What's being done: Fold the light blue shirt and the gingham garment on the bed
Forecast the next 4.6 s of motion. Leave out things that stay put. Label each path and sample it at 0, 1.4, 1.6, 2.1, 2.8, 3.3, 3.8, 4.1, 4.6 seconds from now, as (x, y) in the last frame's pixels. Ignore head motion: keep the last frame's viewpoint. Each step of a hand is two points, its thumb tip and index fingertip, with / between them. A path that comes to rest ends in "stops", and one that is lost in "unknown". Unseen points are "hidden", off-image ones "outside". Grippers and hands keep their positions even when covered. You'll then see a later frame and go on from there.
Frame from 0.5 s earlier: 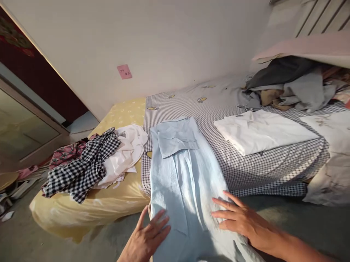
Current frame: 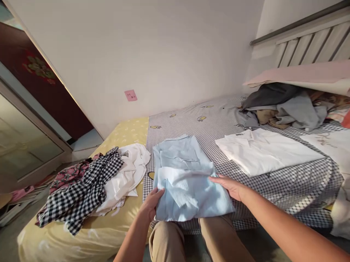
left hand: (168, 187)/(166, 187) (148, 201)/(155, 197) (154, 213)/(155, 205) (151, 187)/(154, 179) (168, 181)/(168, 172) stops
right hand: (207, 176)/(204, 176) (180, 185)/(174, 179) (181, 185)/(174, 179) (179, 185)/(173, 179) (202, 154)/(196, 154) (210, 172)/(210, 173) (215, 155)/(210, 153) (197, 169)/(192, 168) (194, 173)/(193, 174)

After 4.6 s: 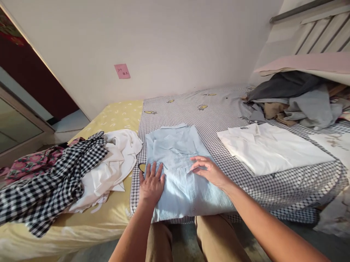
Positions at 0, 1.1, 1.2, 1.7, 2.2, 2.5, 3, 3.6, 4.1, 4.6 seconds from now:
light blue shirt: (180, 173) (180, 172) (180, 172) (180, 172) (180, 172) (180, 172) (181, 172) (182, 174) (186, 209) (185, 192)
left hand: (161, 175)/(161, 164) (162, 175)/(162, 164) (162, 175)/(162, 164) (118, 189)/(127, 182) (122, 215)/(132, 200) (135, 211)/(150, 201) (140, 205)/(157, 187) (144, 201)/(154, 197) unknown
right hand: (192, 169)/(190, 170) (186, 178)/(180, 169) (186, 178)/(180, 169) (184, 178)/(180, 168) (215, 172)/(206, 158) (239, 195)/(216, 190) (218, 204)/(205, 185) (226, 199)/(217, 191) (256, 249)/(255, 259) (218, 164)/(211, 164)

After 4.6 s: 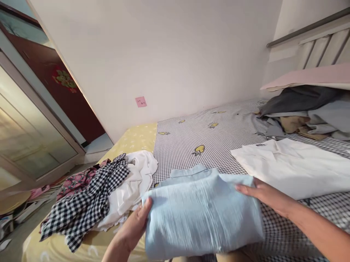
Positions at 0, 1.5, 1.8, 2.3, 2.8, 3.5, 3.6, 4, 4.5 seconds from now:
light blue shirt: (201, 215) (199, 201) (198, 199) stops
right hand: (233, 185)/(227, 185) (184, 187)/(182, 178) (183, 187)/(182, 178) (182, 187)/(180, 179) (181, 187)/(177, 178) (210, 169)/(208, 162) (212, 170)/(209, 163) (239, 205)/(231, 190) (192, 186)/(191, 176)

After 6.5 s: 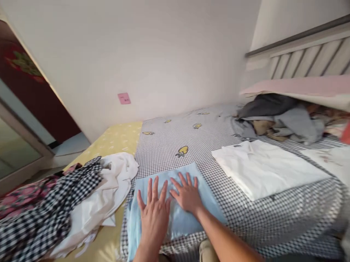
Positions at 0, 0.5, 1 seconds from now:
right hand: (171, 190)/(172, 178) (187, 192)/(185, 181) (208, 194)/(203, 182)

